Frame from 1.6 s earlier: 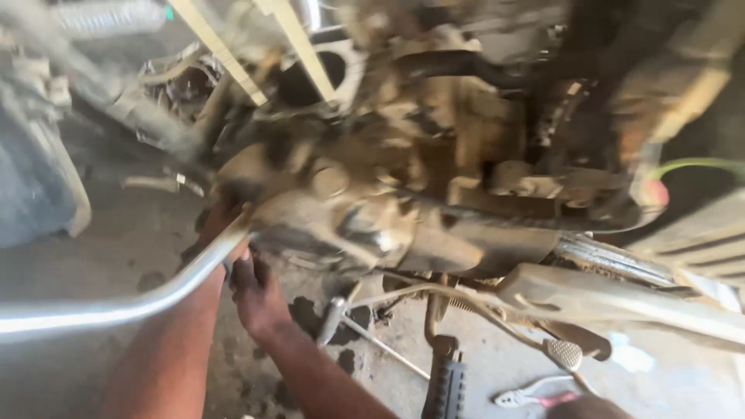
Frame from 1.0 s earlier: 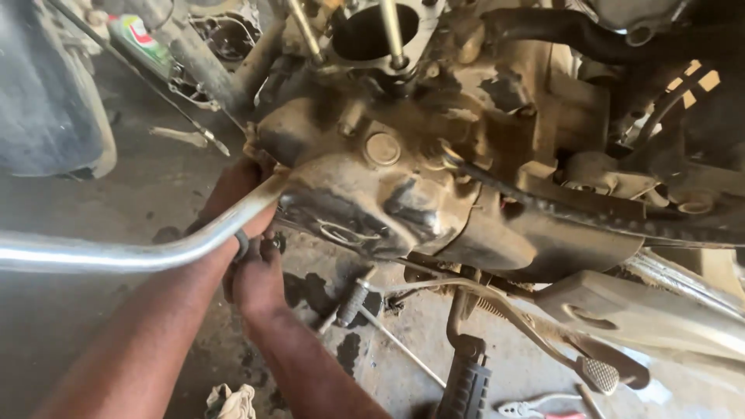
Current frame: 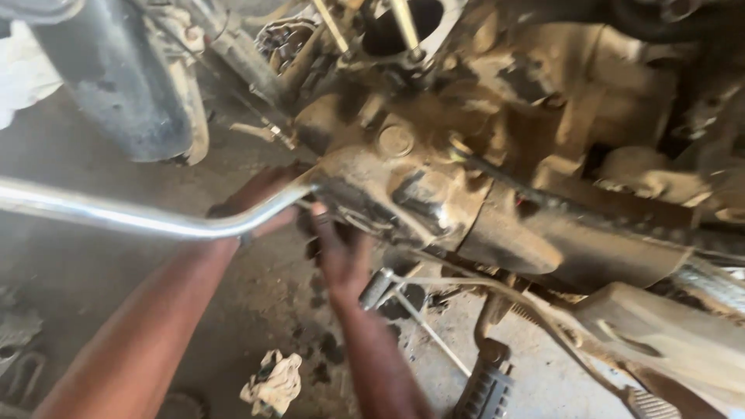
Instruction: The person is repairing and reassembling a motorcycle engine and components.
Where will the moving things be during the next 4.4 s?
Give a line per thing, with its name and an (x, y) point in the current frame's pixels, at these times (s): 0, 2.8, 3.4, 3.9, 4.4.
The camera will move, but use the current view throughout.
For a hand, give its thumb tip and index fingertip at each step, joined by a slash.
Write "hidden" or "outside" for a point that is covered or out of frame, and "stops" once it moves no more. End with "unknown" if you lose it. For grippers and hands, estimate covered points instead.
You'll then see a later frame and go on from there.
long T-handle socket wrench: (332, 212) (342, 204) (337, 240) (363, 244) (376, 238)
left hand: (309, 205)/(321, 175) outside outside (244, 311)/(232, 282) (332, 204)/(326, 187)
right hand: (318, 207)/(320, 208) (362, 199)/(343, 205) (312, 215)/(294, 223) (352, 221)/(335, 223) (338, 268)/(332, 258)

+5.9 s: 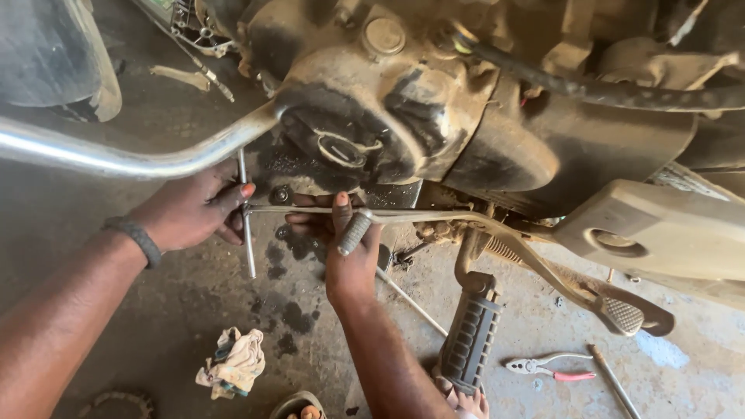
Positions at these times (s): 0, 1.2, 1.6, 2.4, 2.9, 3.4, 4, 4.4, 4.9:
long T-handle socket wrench: (320, 211) (318, 208) (323, 180) (328, 192) (343, 190) (315, 191) (327, 191) (327, 202) (346, 186)
left hand: (252, 192)/(251, 195) (236, 201)/(243, 197) (223, 176)/(232, 161) (240, 175)/(243, 165) (255, 188)/(262, 172) (230, 160)/(247, 154) (213, 177)/(224, 168) (235, 167)/(239, 222) (289, 180)/(311, 154)
right hand: (345, 194)/(315, 201) (335, 195)/(310, 205) (353, 179)/(326, 174) (358, 190)/(341, 184) (410, 194)/(384, 189) (366, 194)/(345, 189) (369, 190)/(355, 180) (369, 192)/(352, 184) (388, 178)/(378, 171)

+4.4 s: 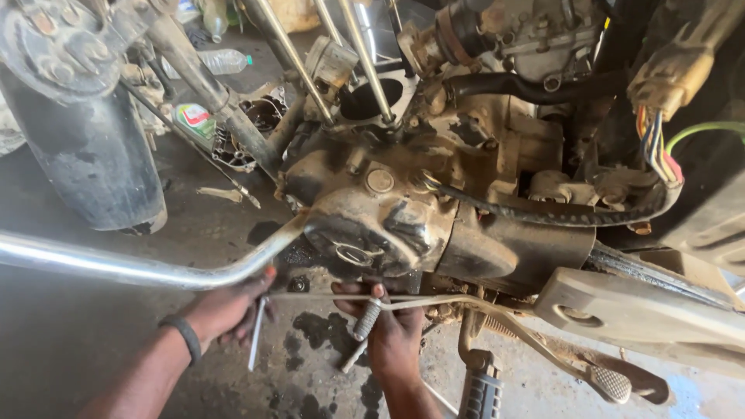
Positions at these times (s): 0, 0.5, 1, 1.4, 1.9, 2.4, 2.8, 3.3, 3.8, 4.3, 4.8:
long T-handle socket wrench: (343, 297) (359, 284) (356, 282) (358, 281) (358, 281) (352, 289) (356, 287) (354, 286) (359, 285) (356, 284) (351, 289)
left hand: (269, 272)/(271, 317) (314, 283)/(330, 259) (311, 264)/(318, 265) (304, 279)/(307, 267) (282, 276)/(277, 256) (279, 267)/(278, 269) (260, 266)/(263, 266) (265, 272)/(303, 257) (309, 285)/(319, 269) (313, 273)/(317, 265) (316, 270)/(323, 266)
right hand: (377, 287)/(363, 282) (391, 276)/(383, 270) (382, 287)/(389, 270) (383, 281)/(382, 277) (388, 281)/(381, 277) (395, 278)/(383, 272) (397, 279)/(387, 269) (391, 277)/(378, 274) (375, 283)/(374, 272) (381, 285)/(380, 276) (376, 283)/(377, 278)

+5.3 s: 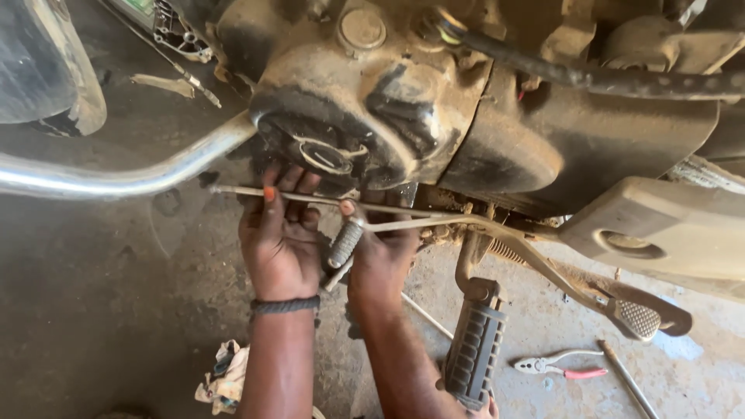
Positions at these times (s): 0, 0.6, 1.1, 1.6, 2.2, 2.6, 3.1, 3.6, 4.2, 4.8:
long T-handle socket wrench: (312, 199) (287, 213) (253, 275) (255, 234) stops
heel-toe gear shift lever: (483, 222) (483, 222) (483, 222) (483, 222) (483, 222) (489, 213) (493, 236) (503, 240) (530, 259) (517, 275)
left hand: (266, 192)/(270, 167) (250, 198)/(263, 183) (251, 252)/(239, 244) (305, 192)/(307, 187) (253, 209)/(272, 215) (285, 181)/(321, 165) (320, 209)/(319, 251) (310, 226)/(322, 277) (329, 236)/(357, 256) (263, 219)/(328, 306)
right hand: (350, 207)/(361, 199) (384, 208)/(400, 183) (441, 222)/(425, 203) (403, 209)/(394, 191) (432, 301)/(423, 306) (593, 323)/(598, 287) (671, 375)/(637, 311) (687, 395)/(634, 319) (710, 410)/(676, 343) outside/(723, 345)

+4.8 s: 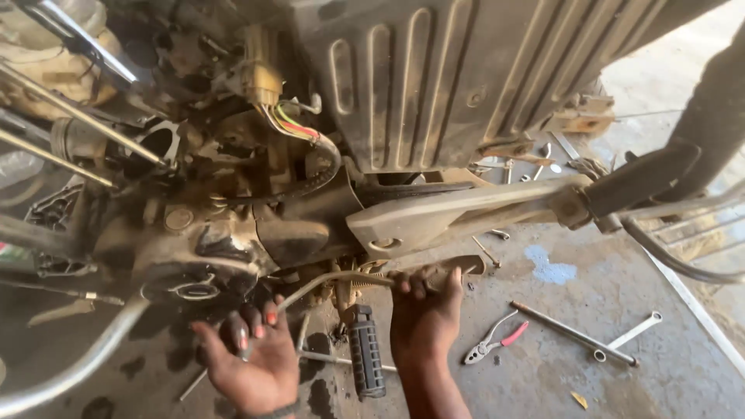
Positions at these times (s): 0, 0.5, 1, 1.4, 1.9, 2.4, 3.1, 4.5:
heel-toe gear shift lever: (347, 276) (350, 264) (346, 256) (349, 289) (436, 284) (379, 324) stops
left hand: (189, 316)/(241, 341) (228, 328)/(254, 342) (253, 314)/(251, 309) (248, 323)/(258, 337) (305, 278)/(310, 275) (327, 255)/(338, 259) (337, 252)/(353, 258) (339, 254)/(351, 258)
right hand: (461, 261)/(445, 250) (461, 253)/(434, 256) (455, 250)/(436, 248) (466, 270)/(449, 273) (559, 316)/(520, 320) (441, 337)/(431, 343) (444, 333)/(431, 339) (445, 328)/(430, 333)

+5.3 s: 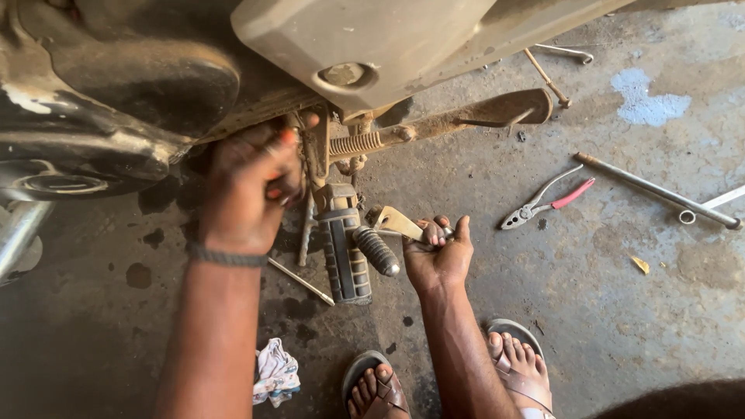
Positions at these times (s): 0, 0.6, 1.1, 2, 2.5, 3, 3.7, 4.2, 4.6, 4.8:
heel-toe gear shift lever: (393, 220) (373, 231) (369, 238) (385, 252) (408, 242) (408, 242) (408, 242) (408, 242) hidden hidden
red-handled pliers: (544, 201) (544, 201) (544, 201) (544, 201) (544, 201) (544, 201) (352, 363) (216, 340) (136, 298) (141, 297)
left hand: (293, 140)/(311, 130) (289, 132)/(303, 152) (276, 205)/(293, 202) (265, 341)/(248, 339) unknown
right hand: (470, 220)/(447, 227) (467, 228)/(445, 234) (480, 238)/(460, 243) (372, 188)/(376, 184) (423, 199)/(414, 184) (565, 218)/(547, 184) (400, 395)/(399, 378) (257, 347)/(232, 338) (203, 374)/(226, 278) (200, 396)/(229, 295)

